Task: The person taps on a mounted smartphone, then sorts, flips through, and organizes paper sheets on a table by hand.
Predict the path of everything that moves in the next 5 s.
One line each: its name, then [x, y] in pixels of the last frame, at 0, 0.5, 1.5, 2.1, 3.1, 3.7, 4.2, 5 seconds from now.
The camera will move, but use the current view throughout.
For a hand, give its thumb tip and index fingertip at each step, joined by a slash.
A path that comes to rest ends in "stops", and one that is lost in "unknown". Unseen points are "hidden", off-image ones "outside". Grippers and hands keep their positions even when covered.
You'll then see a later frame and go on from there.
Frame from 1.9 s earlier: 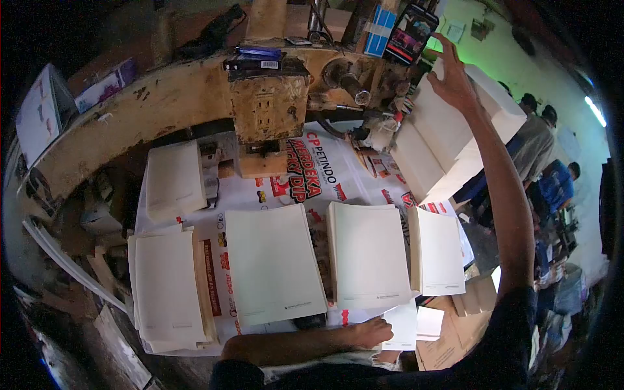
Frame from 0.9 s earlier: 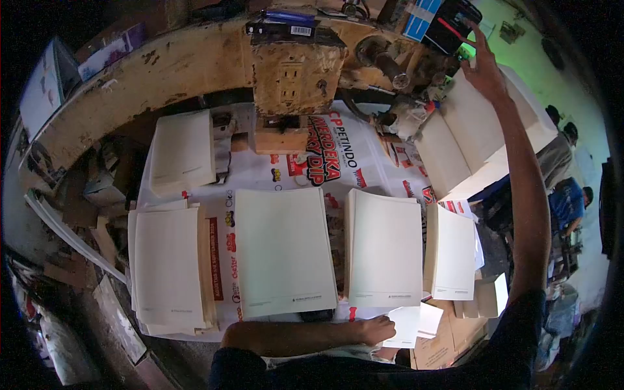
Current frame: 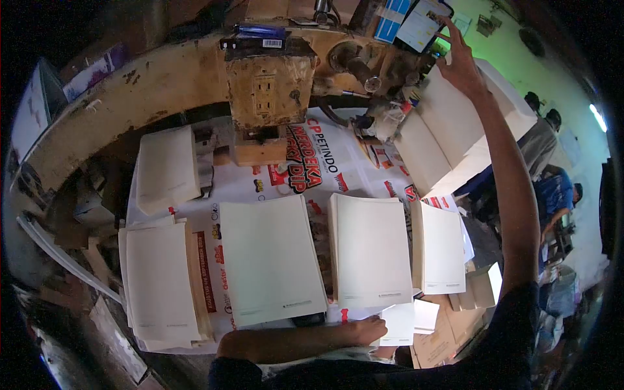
right hand: [442, 53]/[443, 14] [438, 51]/[440, 13] [424, 48]/[421, 8] [436, 59]/[431, 19] [435, 49]/[439, 11] [439, 52]/[444, 15] [441, 56]/[445, 18] [428, 49]/[435, 12]

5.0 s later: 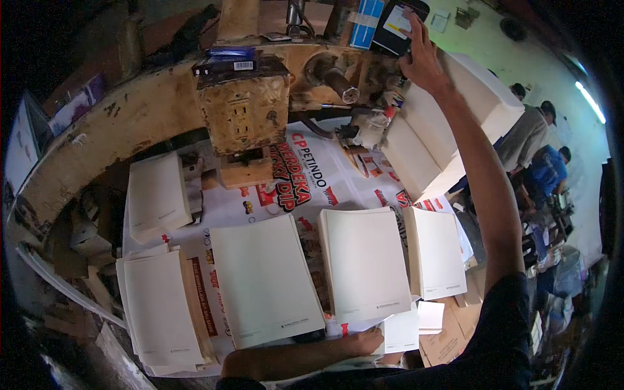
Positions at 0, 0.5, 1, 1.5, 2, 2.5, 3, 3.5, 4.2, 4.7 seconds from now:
bunch of folded white paper sheets: [440, 253] [440, 253] [440, 253] [440, 253] [448, 255] [425, 257] [372, 267] [301, 275] [420, 287] [517, 290]
folded white paper sheet: [368, 262] [368, 262] [368, 262] [368, 262] [372, 253] [379, 269] hidden hidden hidden hidden
folded white paper sheet: [266, 281] [266, 281] [266, 281] [266, 281] [266, 281] [266, 281] [263, 276] [240, 274] hidden hidden
left hand: [376, 342]/[376, 339] [370, 341]/[371, 338] [375, 341]/[379, 336] [414, 329]/[413, 305] [400, 309]/[392, 300] [346, 342]/[326, 309] [266, 321]/[250, 331] [208, 311]/[200, 295] [435, 307]/[415, 265] [455, 284]/[455, 278]
right hand: [405, 51]/[409, 11] [421, 63]/[418, 26] outside [471, 254]/[483, 244] [475, 264]/[475, 267] [454, 270]/[455, 257] [395, 281]/[399, 259] [326, 296]/[333, 260] [459, 308]/[442, 299] [522, 306]/[522, 298]

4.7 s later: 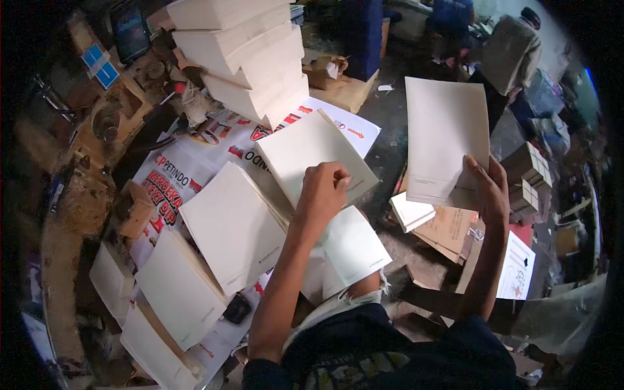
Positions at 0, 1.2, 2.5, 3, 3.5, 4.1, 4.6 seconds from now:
bunch of folded white paper sheets: [447, 142] [330, 149] [231, 233] [179, 287] [209, 302] [193, 308] [175, 294]
folded white paper sheet: [178, 288] [178, 288] [161, 294] [168, 296] hidden hidden hidden
left hand: [349, 184]/[345, 177] [330, 210]/[316, 197] [193, 324]/[188, 323] [156, 322]/[146, 312] [166, 343]/[168, 343] [162, 321]/[161, 327] [160, 331]/[155, 329]
right hand: [471, 158]/[470, 146] [373, 151]/[370, 145] [247, 231]/[245, 204] [187, 295]/[181, 269] [251, 259]/[240, 244] [256, 340]/[223, 324] [222, 359]/[193, 343]

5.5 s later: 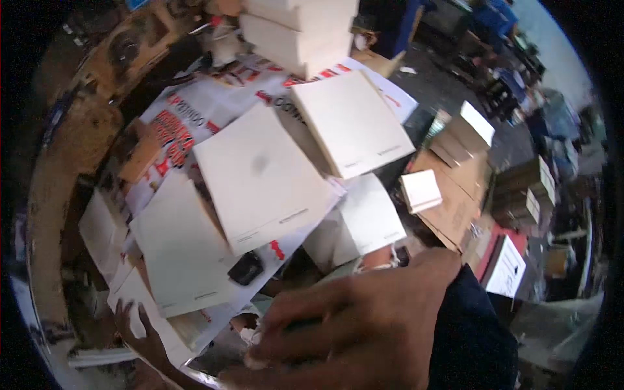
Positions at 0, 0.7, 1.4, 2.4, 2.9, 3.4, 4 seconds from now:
bunch of folded white paper sheets: [353, 121] [360, 121] [365, 121] [282, 166] [183, 214] [150, 244] [475, 106]
folded white paper sheet: [263, 177] [263, 177] [247, 166] hidden hidden hidden hidden
folded white paper sheet: [183, 249] [183, 249] [183, 249] [153, 245] [136, 253] hidden hidden
left hand: [135, 308]/[130, 304] [202, 281]/[173, 269] [281, 198]/[274, 210] [169, 279]/[169, 288] [132, 301]/[133, 284] [142, 298]/[111, 291] [408, 144]/[398, 131]
right hand: outside [393, 128]/[406, 115] [408, 122]/[404, 114] [313, 181]/[315, 151] [212, 225]/[216, 190] [206, 254]/[190, 218] [498, 142]/[504, 127]

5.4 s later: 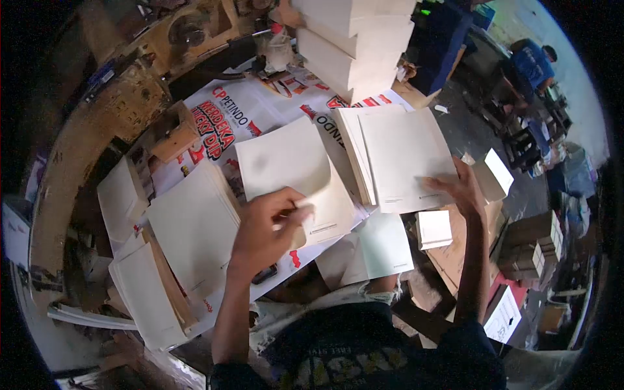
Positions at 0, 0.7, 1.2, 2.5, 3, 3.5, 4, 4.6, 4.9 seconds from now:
bunch of folded white paper sheets: [408, 159] [306, 183] [283, 175] [143, 293] stops
bunch of folded white paper sheets: hidden [391, 151] [391, 151] [391, 151] [391, 151] [394, 150] [362, 152] [300, 170] [269, 177]
folded white paper sheet: [193, 226] [202, 223] [179, 232] hidden hidden hidden hidden hidden hidden
folded white paper sheet: hidden hidden hidden [296, 182] [296, 182] [292, 174] [256, 185] hidden hidden
folded white paper sheet: hidden hidden hidden [198, 230] [198, 230] [198, 230] [198, 230] [179, 233] [174, 243]
left hand: [306, 209]/[303, 203] [215, 269]/[209, 262] [146, 286]/[153, 285] [155, 270]/[137, 247] [135, 269]/[119, 257] [328, 218]/[319, 203] [242, 278]/[212, 236] [171, 274]/[170, 282] [160, 278]/[166, 284]
right hand: [430, 176]/[437, 154] [342, 182]/[353, 166] [318, 186]/[326, 159] outside [300, 307]/[292, 299] [433, 159]/[448, 150] [404, 162]/[408, 147] [320, 192]/[325, 167] [304, 196]/[315, 156]

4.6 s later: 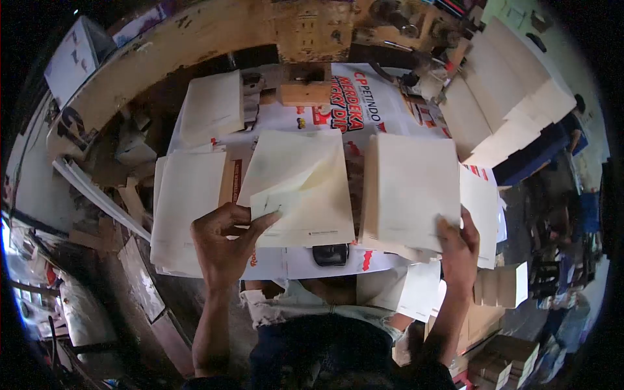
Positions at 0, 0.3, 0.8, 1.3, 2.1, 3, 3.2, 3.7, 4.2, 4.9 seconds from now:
bunch of folded white paper sheets: [417, 193] [401, 184] [296, 186] [348, 184] [536, 285] [477, 217] [470, 224] [492, 214] [409, 206] [333, 182]
folded white paper sheet: [291, 177] [272, 182] [260, 181] hidden hidden hidden hidden hidden hidden hidden
folded white paper sheet: hidden hidden [435, 199] [435, 199] [435, 199] [435, 199] [435, 199] [412, 178] hidden hidden
folded white paper sheet: hidden hidden hidden hidden [293, 184] [293, 184] [293, 184] [293, 184] [302, 183] [286, 170]
left hand: [270, 212]/[257, 219] [244, 207]/[242, 217] [216, 185]/[220, 182] [335, 206]/[295, 165] [493, 258]/[493, 242] [471, 250]/[474, 222] [430, 253]/[432, 223] [412, 209]/[404, 212] [328, 240]/[315, 217] [236, 186]/[247, 182]
right hand: [435, 222]/[443, 205] [440, 220]/[454, 195] [318, 226]/[334, 183] [428, 240]/[416, 215] [531, 315]/[535, 307] [499, 250]/[497, 240] [508, 244]/[501, 241] [509, 241]/[513, 229] [451, 223]/[447, 214] [343, 222]/[367, 190]

